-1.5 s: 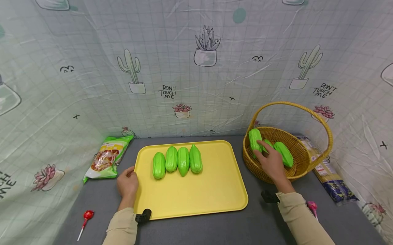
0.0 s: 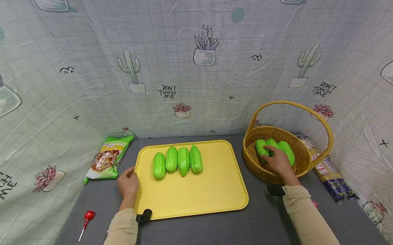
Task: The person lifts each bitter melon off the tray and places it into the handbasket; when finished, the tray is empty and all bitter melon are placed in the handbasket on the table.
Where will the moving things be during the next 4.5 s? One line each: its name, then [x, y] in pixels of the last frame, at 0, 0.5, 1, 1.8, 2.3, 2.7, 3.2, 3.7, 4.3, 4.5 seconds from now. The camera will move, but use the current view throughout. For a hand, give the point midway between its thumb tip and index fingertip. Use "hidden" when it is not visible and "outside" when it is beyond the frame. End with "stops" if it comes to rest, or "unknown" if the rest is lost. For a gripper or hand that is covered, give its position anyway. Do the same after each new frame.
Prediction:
right hand: [261, 151] [261, 153] [263, 150] [256, 142] [245, 143] [232, 146] [222, 149] [214, 154] [209, 156] [208, 155]

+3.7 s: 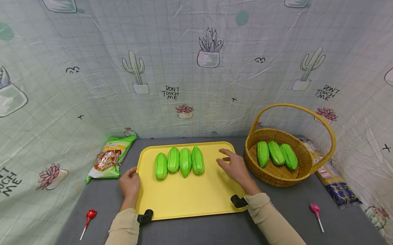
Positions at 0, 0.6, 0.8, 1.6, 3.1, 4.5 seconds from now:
right hand: [217, 155] [211, 157] [210, 157] [199, 159] [193, 161] [198, 157]

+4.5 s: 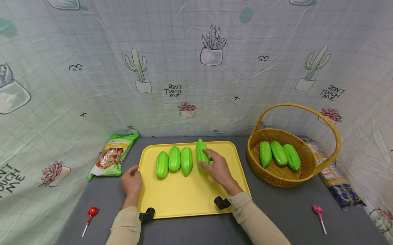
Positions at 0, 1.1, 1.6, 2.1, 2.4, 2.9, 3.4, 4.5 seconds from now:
green bitter melon: [202, 155] [211, 149] [216, 147] [222, 146] [228, 144] [233, 143] [240, 142] [250, 143]
right hand: [200, 156] [208, 151] [214, 149] [221, 147] [226, 145] [231, 144] [238, 143] [250, 143]

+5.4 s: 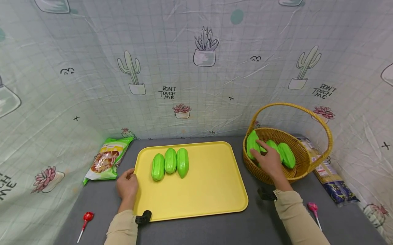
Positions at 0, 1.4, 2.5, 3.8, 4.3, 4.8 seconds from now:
green bitter melon: [253, 145] [252, 151] stops
right hand: [253, 145] [251, 151] [247, 144] [228, 146] [221, 149] [211, 150]

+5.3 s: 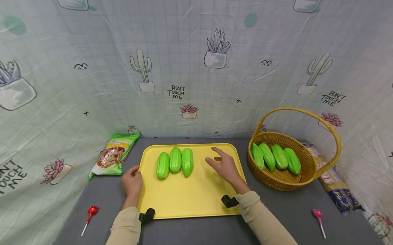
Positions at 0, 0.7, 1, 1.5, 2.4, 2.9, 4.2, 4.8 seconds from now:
green bitter melon: [187, 162] [187, 162] [187, 162] [187, 162] [187, 162] [187, 162] [197, 157] [203, 154]
right hand: [207, 153] [200, 155] [197, 155] [191, 155] [181, 160] [182, 161] [192, 155] [199, 153]

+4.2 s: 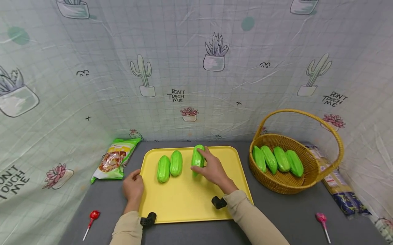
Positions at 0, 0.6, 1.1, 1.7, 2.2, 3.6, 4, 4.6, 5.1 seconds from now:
green bitter melon: [198, 160] [204, 157] [208, 155] [216, 152] [221, 152] [248, 149] [254, 149] [267, 150] [278, 152]
right hand: [193, 158] [199, 156] [204, 154] [212, 151] [218, 150] [246, 147] [253, 147] [267, 146] [276, 147]

